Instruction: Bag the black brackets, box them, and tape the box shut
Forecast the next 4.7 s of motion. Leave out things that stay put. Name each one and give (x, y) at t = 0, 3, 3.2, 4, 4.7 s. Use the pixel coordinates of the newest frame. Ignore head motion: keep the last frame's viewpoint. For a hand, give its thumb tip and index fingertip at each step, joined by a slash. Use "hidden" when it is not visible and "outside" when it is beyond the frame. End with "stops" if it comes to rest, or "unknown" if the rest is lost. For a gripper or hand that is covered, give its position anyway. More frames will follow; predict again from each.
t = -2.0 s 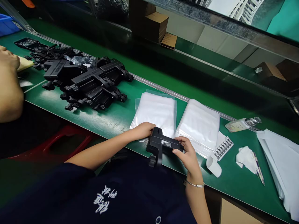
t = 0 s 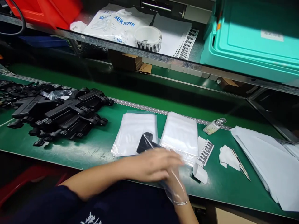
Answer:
black plastic bracket: (64, 110) (70, 102) (101, 123) (138, 147) (135, 146)
left hand: (169, 177)/(182, 167) (82, 109)/(71, 97) (114, 128)/(117, 118) (134, 147)/(135, 140) (134, 142)/(140, 138)

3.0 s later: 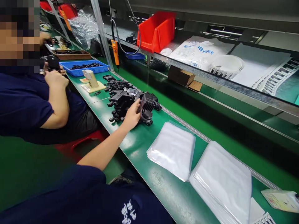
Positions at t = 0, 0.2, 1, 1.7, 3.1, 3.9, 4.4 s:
black plastic bracket: (147, 106) (165, 133) (179, 170) (178, 169) (175, 180) (183, 167) (182, 167)
left hand: (146, 110)/(143, 100) (164, 137)/(165, 128) (174, 165)/(172, 156) (175, 160)/(176, 156) (159, 187)/(169, 177) (178, 157)/(178, 150) (176, 154)/(177, 150)

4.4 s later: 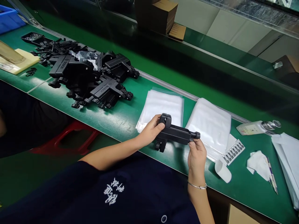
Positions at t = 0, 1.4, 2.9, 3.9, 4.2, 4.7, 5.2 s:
black plastic bracket: (174, 133) (178, 144) (164, 136) (162, 127) stops
small barcode label: hidden hidden hidden (227, 168) (226, 172) (230, 174) (237, 182)
left hand: (165, 123)/(166, 118) (180, 122)/(183, 124) (167, 119)/(170, 126) (228, 168)/(225, 167) (229, 170)/(224, 169) (224, 172)/(226, 173) (220, 171)/(231, 158)
right hand: (191, 140)/(189, 136) (177, 145)/(176, 136) (175, 151)/(183, 135) (227, 174)/(225, 170) (226, 174)/(222, 173) (238, 182)/(232, 178) (244, 188)/(236, 186)

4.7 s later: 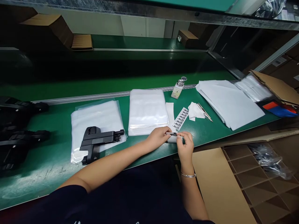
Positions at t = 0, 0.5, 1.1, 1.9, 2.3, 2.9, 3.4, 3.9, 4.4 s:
black plastic bracket: (98, 139) (98, 139) (106, 143) (103, 143) (103, 143) (100, 143) (107, 143) (106, 144) (100, 141)
curled white label strip: (171, 138) (173, 134) (174, 129) stops
small barcode label: (173, 134) (178, 136) (127, 137) (109, 143) (108, 143) (108, 144) (110, 144) (108, 145) (105, 144)
left hand: (169, 135)/(172, 135) (169, 136)/(171, 121) (94, 141)/(99, 129) (97, 143)/(101, 130) (97, 142)/(101, 130) (93, 145)/(94, 132) (102, 151)/(107, 147) (95, 155)/(100, 156) (92, 145)/(97, 137)
right hand: (179, 135)/(176, 135) (181, 136)/(180, 139) (131, 133)/(134, 137) (111, 138)/(114, 143) (111, 139)/(113, 143) (110, 140)/(113, 143) (118, 143)/(117, 133) (119, 141)/(118, 134) (118, 145)/(110, 131)

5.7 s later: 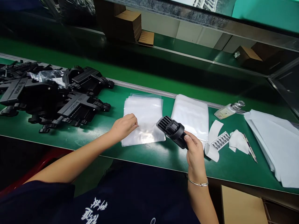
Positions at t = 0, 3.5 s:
black plastic bracket: (174, 132) (159, 154)
clear plastic bag: (143, 123) (172, 159)
left hand: (136, 123)/(134, 125) (154, 157)/(164, 129)
right hand: (185, 135)/(180, 131) (228, 156)/(227, 152)

